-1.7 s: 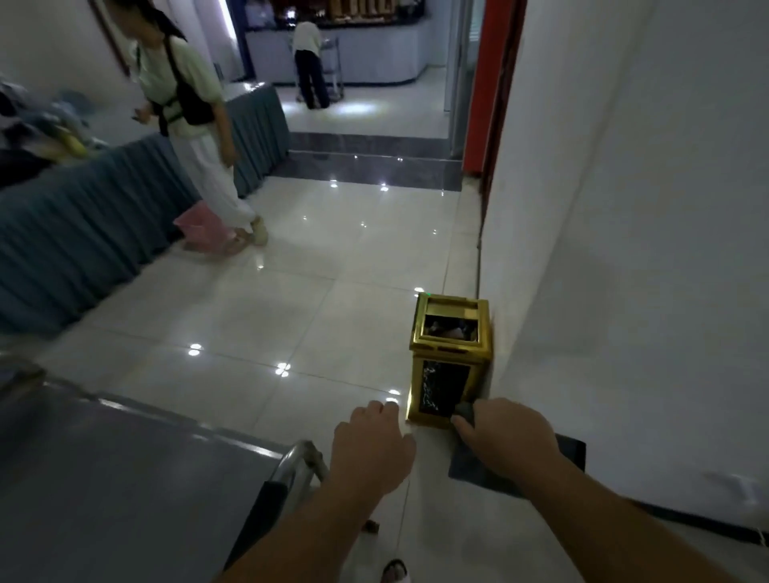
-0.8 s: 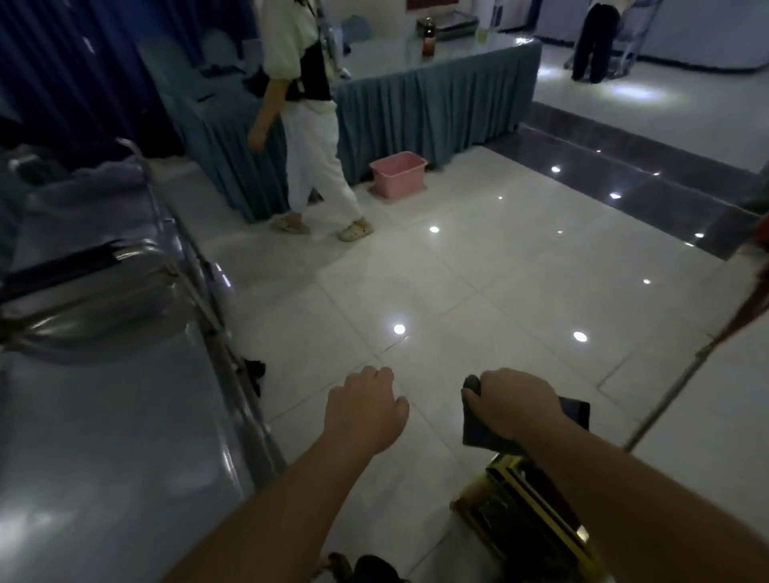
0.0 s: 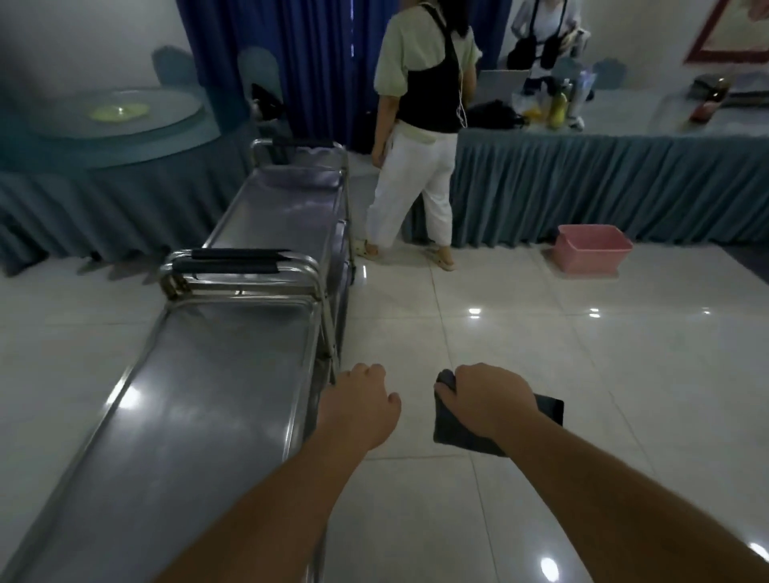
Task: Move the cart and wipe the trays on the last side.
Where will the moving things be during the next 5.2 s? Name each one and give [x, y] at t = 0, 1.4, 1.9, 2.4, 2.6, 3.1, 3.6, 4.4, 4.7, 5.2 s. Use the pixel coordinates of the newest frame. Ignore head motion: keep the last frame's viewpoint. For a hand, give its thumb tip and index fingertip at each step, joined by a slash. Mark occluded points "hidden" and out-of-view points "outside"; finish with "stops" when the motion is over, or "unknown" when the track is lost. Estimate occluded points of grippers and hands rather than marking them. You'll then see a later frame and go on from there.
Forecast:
dark grey and purple cleaning cloth: [487, 423] [359, 401] [389, 437] [384, 490] [381, 509] [353, 545] [330, 572] outside outside [251, 571]
left hand: [393, 390]/[380, 376] [329, 477]/[308, 498] [378, 527]/[366, 547] [372, 568]/outside outside outside outside outside outside outside
right hand: [439, 378]/[461, 394] [315, 435]/[334, 413] [358, 475]/[365, 463] [355, 522]/[366, 501] [354, 537]/[366, 520] [328, 571]/[338, 554] [298, 582]/[316, 572] outside outside outside

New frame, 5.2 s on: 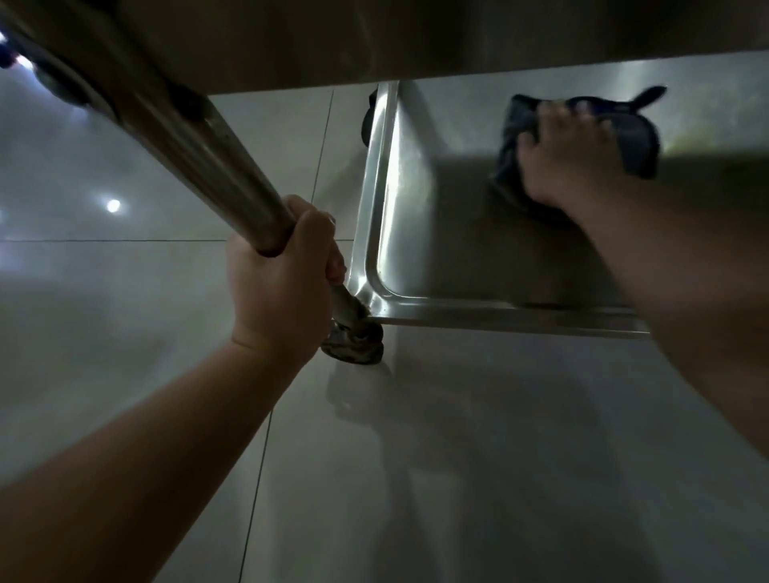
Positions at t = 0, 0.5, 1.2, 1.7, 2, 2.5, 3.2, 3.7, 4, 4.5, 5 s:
dark grey and purple cleaning cloth: [577, 150] [431, 184] [697, 217] [432, 248] [685, 262] [747, 260] [741, 257] [750, 262] outside outside [743, 214]
left hand: [321, 229]/[315, 253] [320, 234]/[314, 257] [320, 238]/[314, 263] [319, 231]/[318, 259] [318, 229]/[315, 252] [361, 341]/[314, 293] [605, 264]/[593, 237] [654, 250]/[612, 209] [652, 251]/[608, 208] [689, 255]/[634, 206] [678, 255]/[631, 205]
right hand: [525, 130]/[545, 105] [380, 171]/[391, 140] [637, 190]/[673, 162] [382, 253]/[384, 208] [609, 247]/[624, 202] [668, 240]/[686, 198] [670, 243]/[686, 197] [685, 253]/[694, 200] outside outside [687, 215]/[670, 166]

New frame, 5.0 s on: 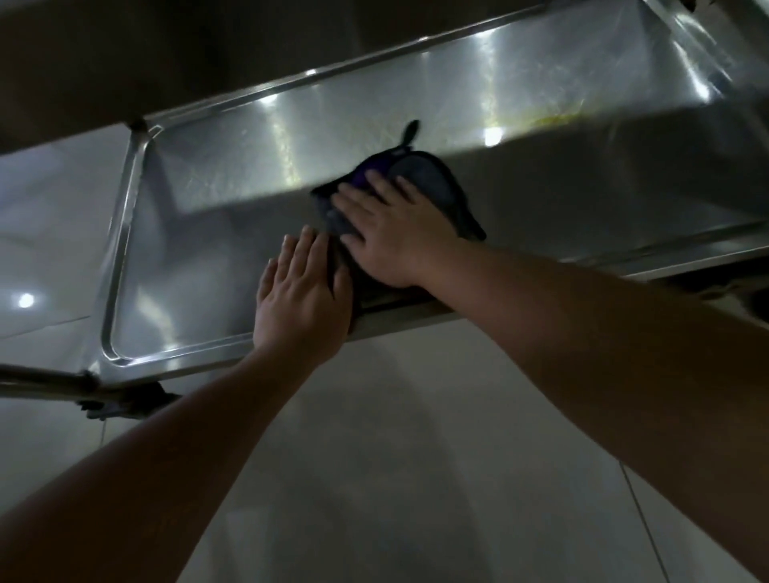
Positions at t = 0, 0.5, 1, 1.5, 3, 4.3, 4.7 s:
dark grey and purple cleaning cloth: [399, 216] [641, 124] [387, 185] [660, 120] [520, 237] [745, 134] [502, 272]
right hand: [343, 229]/[340, 189] [583, 109]/[608, 82] [336, 192]/[333, 159] [593, 112]/[613, 82] [465, 254]/[454, 207] [677, 122]/[708, 89] [453, 287]/[453, 241]

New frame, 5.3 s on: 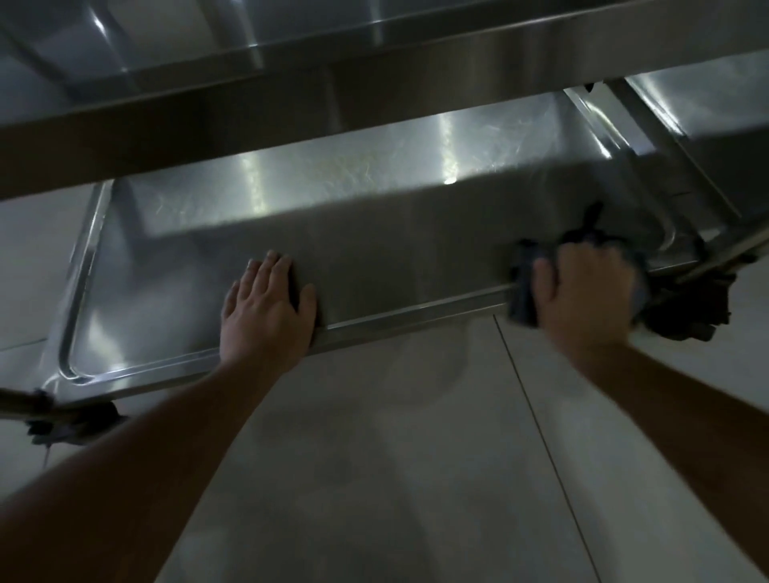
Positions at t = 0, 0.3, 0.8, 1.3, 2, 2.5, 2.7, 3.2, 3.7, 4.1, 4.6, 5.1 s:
dark grey and purple cleaning cloth: [579, 279] [381, 327] [430, 312] [374, 389] hidden hidden hidden hidden hidden hidden hidden hidden
left hand: [309, 282]/[284, 255] [303, 282]/[283, 254] [260, 331]/[254, 298] [233, 365]/[228, 341] unknown
right hand: [552, 253]/[570, 274] [332, 323]/[357, 325] [380, 300]/[403, 302] [293, 368]/[338, 368] unknown

